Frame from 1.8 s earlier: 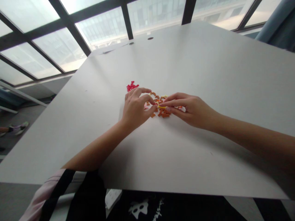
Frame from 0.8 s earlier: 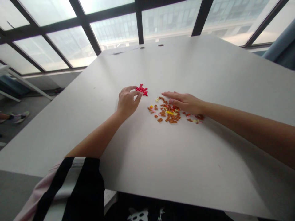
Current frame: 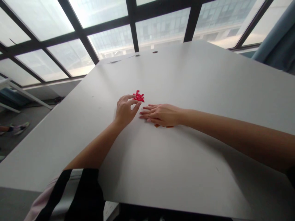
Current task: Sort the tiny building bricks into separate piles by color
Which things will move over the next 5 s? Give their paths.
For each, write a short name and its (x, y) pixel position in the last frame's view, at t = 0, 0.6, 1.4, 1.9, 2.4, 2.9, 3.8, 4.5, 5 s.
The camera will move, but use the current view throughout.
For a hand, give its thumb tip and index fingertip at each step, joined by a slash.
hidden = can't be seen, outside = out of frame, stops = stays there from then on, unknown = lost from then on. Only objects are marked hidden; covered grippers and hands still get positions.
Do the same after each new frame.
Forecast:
pile of mixed brown and yellow bricks: (164, 125) (166, 120) stops
tiny brown brick: hidden hidden hidden (157, 109) (156, 106) (155, 90) stops
tiny brown brick: hidden hidden hidden hidden hidden hidden (162, 98) (159, 91) (159, 91)
left hand: (139, 102)/(139, 103) (148, 110)/(149, 111) (151, 113)/(152, 110) (152, 113)/(155, 108) (146, 112)/(149, 105) (147, 113)/(150, 108) (146, 111)/(149, 111) stops
right hand: (147, 121)/(137, 119) (193, 109)/(187, 101) (172, 102)/(164, 100) (159, 108)/(156, 109) (157, 106)/(155, 107) (157, 92)/(155, 91) (163, 98)/(161, 99) (163, 92)/(160, 92) (165, 109)/(161, 111)

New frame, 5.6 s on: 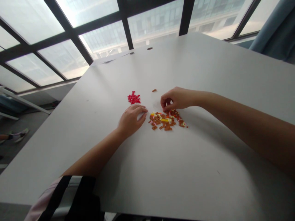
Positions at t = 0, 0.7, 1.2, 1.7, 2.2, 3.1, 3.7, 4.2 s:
tiny brown brick: hidden hidden hidden hidden (160, 112) (155, 87) (159, 96) hidden
right hand: (164, 110)/(164, 110) (165, 110)/(159, 112) (166, 112)/(162, 115) (161, 108)/(159, 111) (166, 111)/(161, 115) (155, 88)/(153, 88) (158, 93)/(157, 94) (154, 90)/(148, 91)

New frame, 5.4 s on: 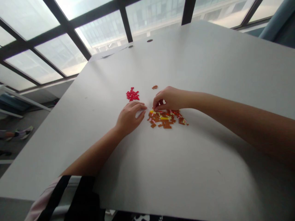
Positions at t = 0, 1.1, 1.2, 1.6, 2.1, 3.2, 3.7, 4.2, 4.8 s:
tiny brown brick: hidden (161, 107) (160, 107) (158, 102) (160, 84) hidden hidden hidden hidden
tiny brown brick: hidden hidden hidden hidden hidden hidden (157, 105) (158, 86) hidden
left hand: (144, 111)/(147, 110) (144, 111)/(147, 110) (144, 110)/(147, 110) (144, 110)/(147, 109) (144, 111)/(147, 109) (144, 111)/(148, 109) (144, 111)/(148, 109) (144, 111)/(148, 110) (149, 117)/(152, 117)
right hand: (157, 109)/(156, 112) (162, 106)/(160, 109) (163, 106)/(161, 109) (161, 102)/(160, 105) (161, 84)/(159, 85) (157, 95)/(155, 96) (160, 105)/(157, 109) (160, 86)/(155, 87) (170, 95)/(165, 98)

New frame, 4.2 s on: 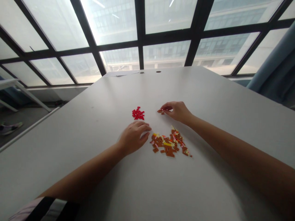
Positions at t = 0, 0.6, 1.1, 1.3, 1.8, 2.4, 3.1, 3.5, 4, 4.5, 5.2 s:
tiny brown brick: hidden hidden (152, 137) (152, 134) (152, 130) (160, 110) hidden hidden hidden hidden hidden
tiny brown brick: hidden hidden hidden hidden hidden hidden hidden hidden (173, 133) (173, 129) (166, 111)
left hand: (147, 132)/(151, 131) (152, 139)/(154, 140) (149, 136)/(151, 137) (149, 133)/(150, 135) (149, 129)/(150, 131) (158, 110)/(160, 111) (151, 127)/(153, 129) (152, 140)/(157, 137) (154, 140)/(157, 134) (154, 135)/(155, 137) (157, 137)/(158, 138)
right hand: (164, 111)/(160, 110) (174, 122)/(169, 123) (175, 127)/(170, 129) (176, 127)/(171, 129) (175, 127)/(170, 128) (177, 127)/(171, 128) (176, 131)/(170, 132) (177, 132)/(172, 133) (174, 133)/(173, 134) (173, 128)/(174, 130) (166, 112)/(164, 110)

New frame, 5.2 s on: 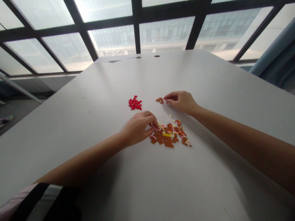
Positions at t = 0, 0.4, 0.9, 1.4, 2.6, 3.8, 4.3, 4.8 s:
tiny brown brick: hidden (157, 127) (157, 126) (158, 100) hidden hidden hidden hidden
left hand: (155, 128)/(156, 129) (154, 128)/(156, 127) (155, 125)/(156, 126) (155, 100)/(156, 100) (155, 134)/(157, 131) (152, 127)/(152, 128) (154, 131)/(155, 126) (155, 132)/(157, 126)
right hand: (165, 101)/(162, 99) (170, 107)/(166, 107) (173, 111)/(168, 111) (175, 113)/(169, 113) (167, 130)/(163, 132) (175, 137)/(168, 140) (178, 132)/(173, 133) (175, 127)/(173, 129)

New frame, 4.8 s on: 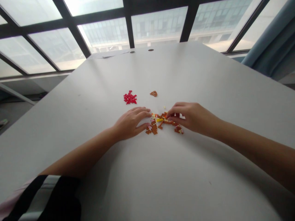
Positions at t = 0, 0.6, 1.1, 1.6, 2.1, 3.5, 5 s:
small brown plate brick: (168, 117) (160, 89) (158, 91) (156, 93) hidden hidden hidden
small brown plate brick: hidden hidden hidden hidden (165, 120) (159, 95) (157, 94)
right hand: (169, 117)/(167, 119) (161, 90)/(157, 89) (159, 90)/(157, 90) (161, 99)/(157, 99) (169, 120)/(165, 123) (161, 95)/(158, 96) (163, 110)/(161, 111)

